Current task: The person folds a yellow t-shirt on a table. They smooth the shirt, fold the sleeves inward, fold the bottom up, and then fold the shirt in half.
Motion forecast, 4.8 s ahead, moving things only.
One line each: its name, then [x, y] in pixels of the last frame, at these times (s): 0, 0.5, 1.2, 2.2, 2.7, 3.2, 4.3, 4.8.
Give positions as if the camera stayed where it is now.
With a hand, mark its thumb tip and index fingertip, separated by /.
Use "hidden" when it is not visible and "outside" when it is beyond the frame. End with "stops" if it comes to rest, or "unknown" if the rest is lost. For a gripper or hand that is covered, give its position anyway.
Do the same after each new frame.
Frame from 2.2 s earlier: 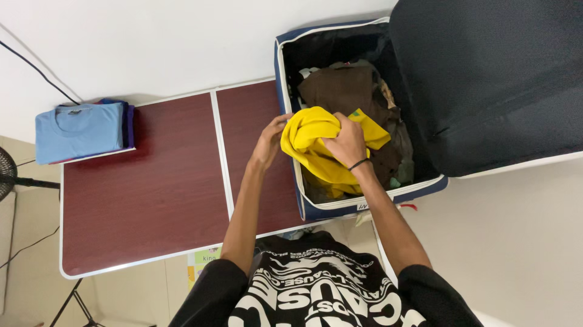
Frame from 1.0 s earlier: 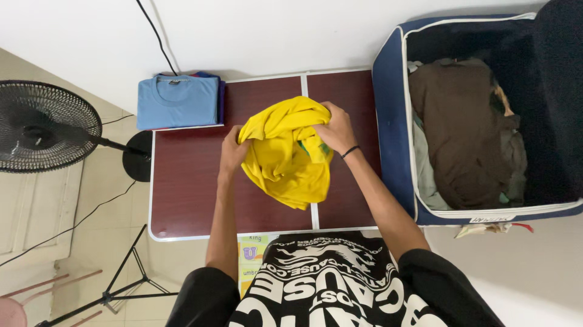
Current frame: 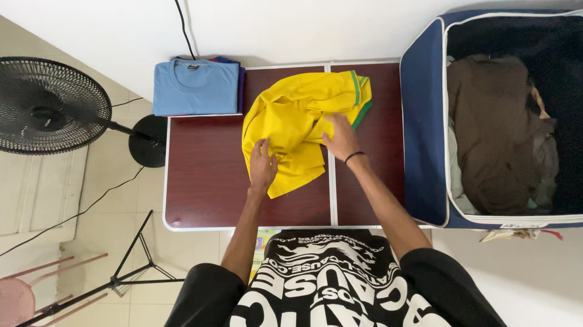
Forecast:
yellow t-shirt with green trim: [299, 125] [300, 124] [299, 147] [292, 144] [291, 154] [290, 159] [286, 173] [294, 177]
left hand: [273, 154]/[266, 136] [275, 169]/[255, 152] [234, 176]/[222, 167] [242, 193]/[228, 172] [277, 204]/[258, 186] [243, 219]/[252, 202] [243, 220]/[237, 207] [254, 212]/[248, 197]
right hand: [323, 134]/[328, 117] [309, 174]/[308, 157] [374, 164]/[377, 158] [349, 181]/[374, 166] [352, 196]/[375, 177] [375, 198]/[376, 194] [362, 217]/[372, 211] [358, 216]/[372, 206]

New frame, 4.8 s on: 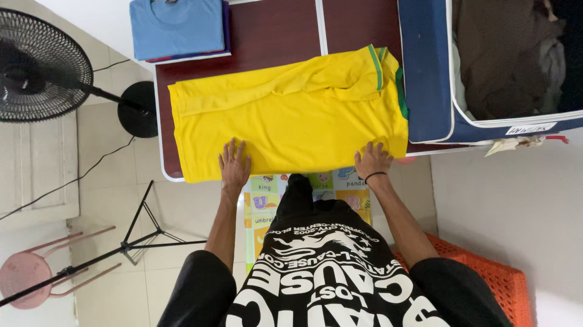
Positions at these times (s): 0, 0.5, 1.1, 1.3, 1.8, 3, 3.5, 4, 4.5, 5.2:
yellow t-shirt with green trim: [288, 118] [292, 123] [296, 127] [292, 123] [305, 111] [303, 117] [298, 119] [293, 115] stops
left hand: [249, 158]/[242, 142] [247, 131]/[242, 116] [252, 106]/[248, 100] [246, 80]/[243, 75] [261, 122]/[258, 106] [255, 156]/[247, 140] [251, 127]/[242, 111] [230, 105]/[214, 90] [229, 98]/[220, 82] [208, 87]/[196, 76]
right hand: [357, 154]/[371, 143] [359, 118]/[364, 97] [358, 100]/[358, 93] [370, 65]/[370, 62] [348, 93]/[359, 74] [354, 135]/[368, 120] [336, 114]/[344, 96] [309, 98]/[313, 80] [296, 93]/[300, 73] [309, 87]/[317, 68]

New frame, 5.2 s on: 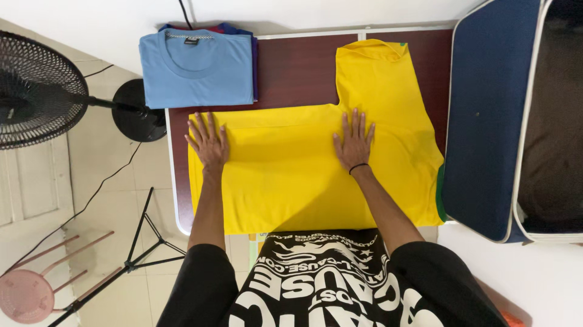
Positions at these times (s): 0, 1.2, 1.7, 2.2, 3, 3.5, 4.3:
left hand: [222, 127]/[208, 111] [310, 142]/[309, 121] [234, 130]/[223, 113] [261, 132]/[251, 113] [231, 125]/[218, 109] [231, 126]/[218, 111] [282, 155]/[276, 136]
right hand: [335, 135]/[346, 114] [323, 130]/[332, 109] [324, 129]/[331, 108] [326, 128]/[333, 107] [316, 133]/[324, 109] [385, 127]/[396, 108] [391, 126]/[405, 106]

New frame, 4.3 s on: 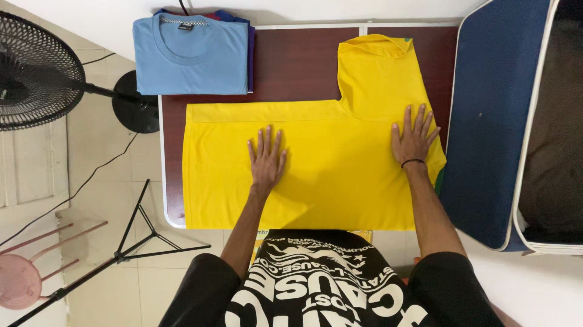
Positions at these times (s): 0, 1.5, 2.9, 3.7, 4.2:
yellow t-shirt with green trim: [315, 158] [309, 177] [310, 162] [313, 164] [314, 163]
left hand: [283, 152]/[278, 132] [222, 186]/[206, 170] [247, 134]/[236, 113] [336, 125]/[342, 104] [339, 114]/[341, 92]
right hand: [395, 126]/[410, 107] [403, 190]/[421, 174] [383, 139]/[398, 121] stops

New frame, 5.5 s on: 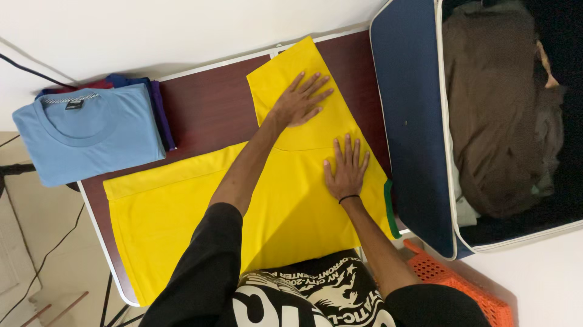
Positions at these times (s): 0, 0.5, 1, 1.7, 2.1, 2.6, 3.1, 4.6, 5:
yellow t-shirt with green trim: [266, 202] [263, 199] [265, 202] [264, 203] [268, 216] [260, 228] [259, 223] [269, 220] [267, 221]
left hand: [322, 108]/[331, 89] [312, 75]/[318, 51] [278, 79]/[267, 57] [270, 78]/[265, 71] [295, 119]/[294, 111] [301, 191]/[312, 174] [302, 202]/[312, 199] [292, 178]/[287, 156] [270, 181]/[265, 161]
right hand: [326, 161]/[337, 139] [327, 162]/[338, 139] [328, 163]/[338, 141] [327, 163]/[338, 140] [329, 166]/[341, 143] [328, 178]/[351, 146] [331, 205]/[315, 187] [310, 170]/[313, 148] [319, 166]/[327, 143]

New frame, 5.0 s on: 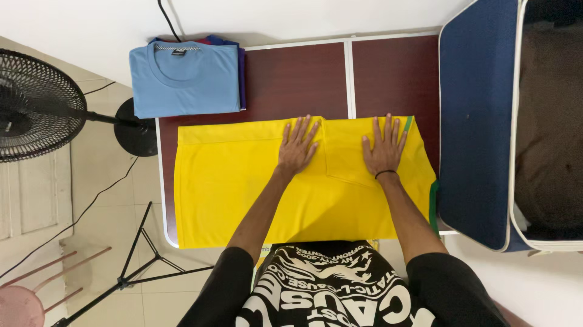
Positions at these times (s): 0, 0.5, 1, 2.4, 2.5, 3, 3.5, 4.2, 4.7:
yellow t-shirt with green trim: [303, 182] [301, 180] [302, 180] [293, 180] [292, 178] [291, 181] [293, 182] [306, 185] [299, 184]
left hand: [316, 143]/[317, 123] [227, 137]/[217, 120] [234, 138]/[220, 121] [345, 150]/[343, 129] [350, 157]/[348, 136] [311, 156]/[304, 136] [258, 149]/[246, 132] [227, 150]/[207, 136] [335, 144]/[336, 124]
right hand: [365, 138]/[377, 119] [365, 137]/[377, 118] [365, 137]/[377, 118] [354, 149]/[362, 129] [354, 149]/[361, 128] [354, 150]/[362, 129] [355, 150]/[363, 129] [360, 146]/[370, 125] [352, 140]/[362, 120]

